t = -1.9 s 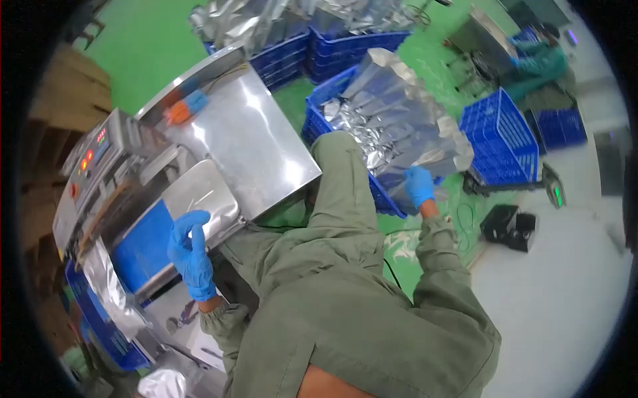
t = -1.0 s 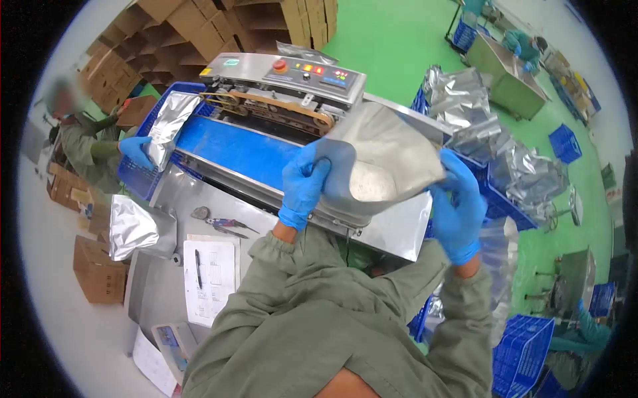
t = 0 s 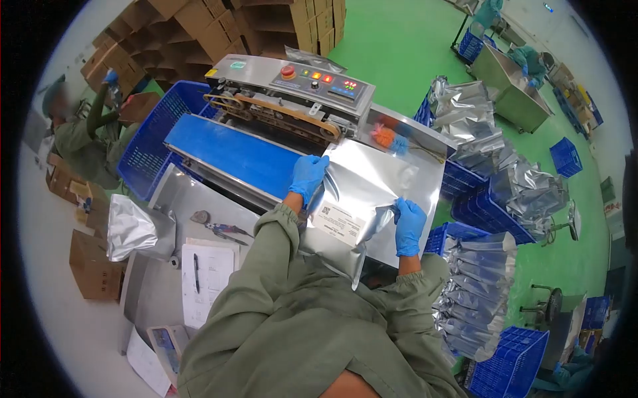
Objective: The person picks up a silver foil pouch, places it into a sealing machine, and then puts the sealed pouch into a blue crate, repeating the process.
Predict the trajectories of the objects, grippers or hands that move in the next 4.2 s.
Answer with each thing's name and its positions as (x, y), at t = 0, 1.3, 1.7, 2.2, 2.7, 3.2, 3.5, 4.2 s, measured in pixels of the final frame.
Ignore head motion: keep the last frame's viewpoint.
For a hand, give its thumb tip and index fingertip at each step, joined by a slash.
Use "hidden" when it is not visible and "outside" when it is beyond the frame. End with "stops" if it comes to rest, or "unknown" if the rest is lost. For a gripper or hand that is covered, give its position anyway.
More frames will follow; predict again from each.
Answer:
silver foil pouch: (354, 207) (299, 181) (182, 129) (182, 129) (182, 129) (182, 129) (182, 129) hidden
silver foil pouch: hidden (428, 345) (462, 338) (450, 185) (368, 174) (350, 165) (372, 182) (344, 199)
left hand: (327, 160)/(323, 168) (343, 178)/(341, 172) (345, 188)/(347, 188) (394, 195)/(396, 174) (321, 173)/(319, 164) (290, 151)/(296, 152) (330, 142)/(332, 151) (311, 149)/(306, 159)
right hand: (402, 199)/(396, 208) (429, 345)/(424, 352) (470, 334)/(469, 338) (517, 254)/(522, 245) (411, 206)/(416, 180) (409, 205)/(411, 207) (424, 199)/(418, 200) (387, 184)/(384, 194)

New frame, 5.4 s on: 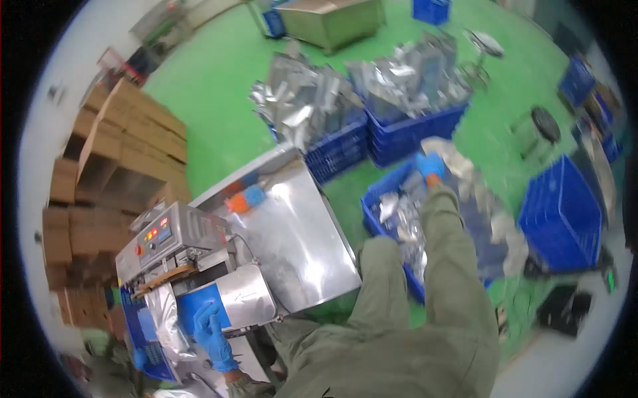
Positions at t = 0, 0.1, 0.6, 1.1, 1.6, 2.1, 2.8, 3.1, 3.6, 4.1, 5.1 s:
silver foil pouch: (427, 167) (426, 165) (385, 167) (230, 239) (249, 251) (281, 249) (256, 272) (232, 284) (150, 323) stops
silver foil pouch: hidden hidden hidden hidden hidden hidden hidden hidden (435, 185) (421, 189) (203, 305)
left hand: (214, 316)/(215, 309) (219, 313)/(218, 306) (215, 316)/(212, 310) (177, 342)/(158, 332) (175, 337)/(176, 331) (198, 284)/(207, 291) (184, 290)/(193, 295) (163, 312)/(163, 308) (207, 312)/(209, 307) (232, 305)/(231, 298) (181, 327)/(177, 320)
right hand: (419, 154)/(429, 157) (418, 160)/(423, 162) (398, 152)/(391, 151) (184, 295)/(170, 295) (225, 302)/(215, 298) (265, 265)/(270, 274) (228, 280)/(236, 285) (211, 287)/(219, 292) (370, 198)/(373, 197) (434, 172)/(437, 172) (225, 315)/(208, 309)

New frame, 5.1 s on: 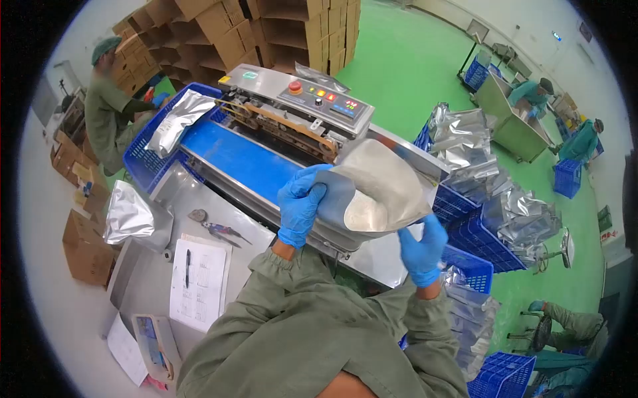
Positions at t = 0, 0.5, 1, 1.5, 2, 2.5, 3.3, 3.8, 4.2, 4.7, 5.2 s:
silver foil pouch: (371, 194) (369, 187) (346, 217) (301, 196) (254, 165) (209, 141) (209, 141) (209, 141) hidden hidden hidden
silver foil pouch: hidden hidden hidden hidden hidden (483, 298) (494, 198) (358, 191) (353, 186) (362, 199) (333, 202)
left hand: (320, 183)/(321, 173) (328, 144)/(331, 153) (323, 169)/(319, 178) (283, 154)/(280, 159) (320, 201)/(323, 193) (367, 217)/(371, 213) (344, 186)/(343, 162) (298, 170)/(299, 183) (293, 148)/(300, 158) (334, 163)/(333, 174) (311, 160)/(310, 169)
right hand: (402, 223)/(412, 208) (412, 212)/(409, 217) (390, 211)/(385, 216) (344, 189)/(342, 197) (368, 204)/(364, 207) (476, 297)/(474, 301) (497, 210)/(494, 200) (392, 225)/(407, 199) (393, 212)/(394, 212) (404, 210)/(400, 215) (374, 204)/(373, 207)

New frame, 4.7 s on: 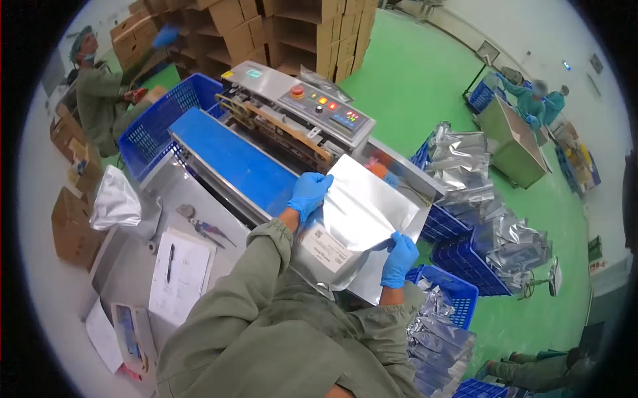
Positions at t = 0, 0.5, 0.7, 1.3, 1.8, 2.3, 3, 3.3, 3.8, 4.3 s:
silver foil pouch: (354, 221) (324, 218) (304, 209) (306, 184) (249, 142) stops
silver foil pouch: hidden hidden hidden hidden (454, 341) (478, 326) (363, 213) (351, 224) (365, 214) (337, 235)
left hand: (329, 176)/(327, 187) (306, 170)/(303, 179) (287, 162)/(280, 172) (315, 213)/(317, 219) (378, 249)/(381, 246) (348, 237)/(347, 234) (288, 198)/(286, 180) (305, 197)/(309, 190) (323, 154)/(322, 168) (318, 180)/(313, 189)
right hand: (396, 233)/(391, 238) (366, 223)/(364, 225) (348, 210)/(347, 215) (416, 268)/(414, 264) (455, 352)/(451, 355) (477, 322)/(479, 324) (410, 237)/(403, 232) (383, 242)/(392, 231) (404, 227)/(399, 229) (386, 228)/(381, 237)

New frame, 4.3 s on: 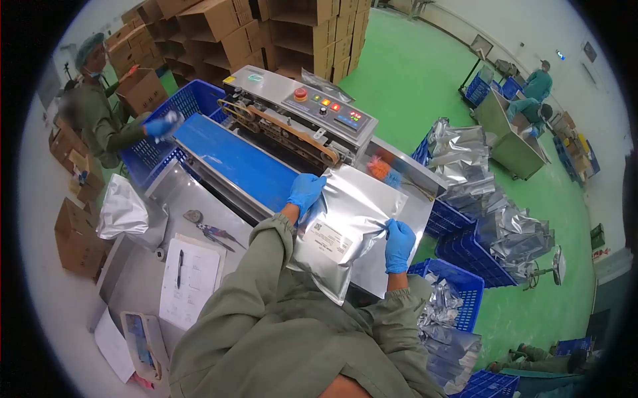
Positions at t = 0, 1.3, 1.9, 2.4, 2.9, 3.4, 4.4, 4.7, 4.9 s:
silver foil pouch: (347, 229) (362, 218) (338, 205) (305, 182) (279, 120) stops
left hand: (325, 179)/(320, 188) (325, 177)/(320, 187) (295, 163)/(289, 173) (261, 153)/(258, 149) (321, 213)/(321, 213) (393, 239)/(394, 243) (373, 243)/(373, 244) (377, 247)/(377, 247) (380, 251)/(378, 250)
right hand: (392, 221)/(388, 230) (389, 222)/(386, 230) (357, 203)/(355, 213) (313, 181)/(315, 187) (440, 285)/(447, 280) (463, 340)/(462, 344) (459, 345)/(461, 346) stops

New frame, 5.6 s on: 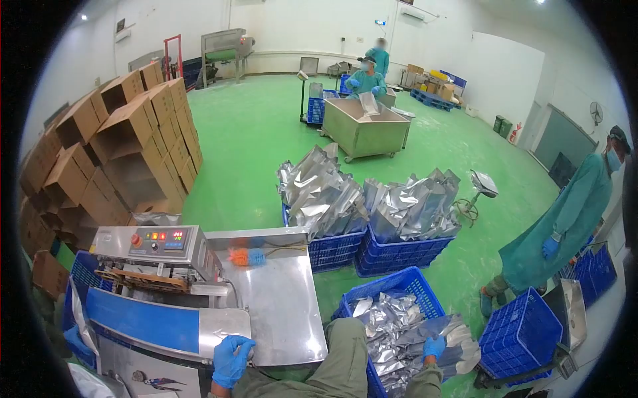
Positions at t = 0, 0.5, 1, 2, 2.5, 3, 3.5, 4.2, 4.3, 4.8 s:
silver foil pouch: (423, 333) (421, 334) (419, 337) (409, 327) (199, 318) (189, 327) (193, 324) (194, 331) (194, 332) (189, 329)
left hand: (249, 345)/(250, 344) (248, 346)/(247, 345) (264, 340)/(261, 324) (239, 362)/(236, 351) (171, 331)/(159, 311) (167, 321)/(171, 318) (155, 325)/(166, 323) (165, 329)/(171, 339) (165, 328)/(171, 341) (159, 327)/(164, 342)
right hand: (431, 337)/(436, 336) (430, 339)/(437, 337) (429, 338)/(435, 336) (425, 316)/(429, 317) (242, 299)/(232, 290) (230, 334)/(211, 331) (244, 333)/(243, 327) (234, 345)/(236, 340) stops

